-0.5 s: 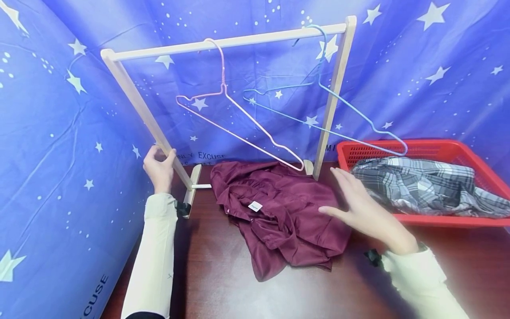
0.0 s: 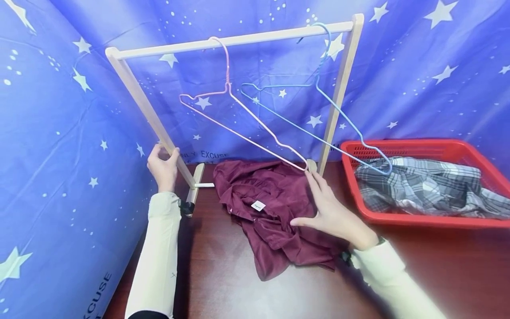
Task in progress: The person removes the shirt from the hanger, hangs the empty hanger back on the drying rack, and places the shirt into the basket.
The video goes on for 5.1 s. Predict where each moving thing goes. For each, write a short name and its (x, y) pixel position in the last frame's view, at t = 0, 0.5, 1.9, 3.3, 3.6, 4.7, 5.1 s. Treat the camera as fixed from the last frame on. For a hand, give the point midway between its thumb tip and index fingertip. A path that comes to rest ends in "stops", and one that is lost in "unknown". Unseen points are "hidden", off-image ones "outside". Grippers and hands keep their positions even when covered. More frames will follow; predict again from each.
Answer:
maroon shirt: (279, 211) (279, 211) (266, 204) (272, 203) (275, 205) (309, 206) (338, 205)
right hand: (306, 196) (276, 195) (265, 192) (268, 185) (272, 182) (302, 174) (333, 170)

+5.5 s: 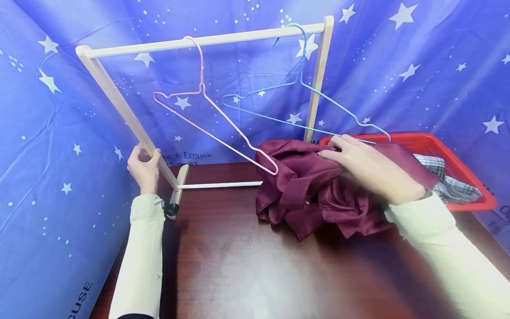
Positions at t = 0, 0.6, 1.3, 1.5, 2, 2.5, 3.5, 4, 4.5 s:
maroon shirt: (333, 184) (362, 169) (393, 159) (403, 160) (406, 165) (399, 166) (377, 174) (376, 177) (381, 175)
right hand: (337, 159) (371, 140) (439, 123) (454, 123) (459, 128) (425, 135) (382, 153) (375, 161) (378, 151)

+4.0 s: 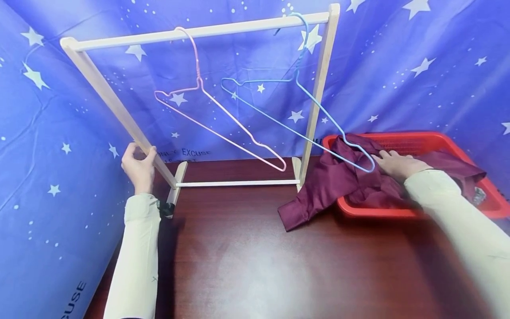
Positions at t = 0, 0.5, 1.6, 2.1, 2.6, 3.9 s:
maroon shirt: (382, 179) (388, 178) (403, 177) (411, 175) hidden (417, 171)
right hand: (382, 162) (385, 153) (325, 199) (330, 184) unknown

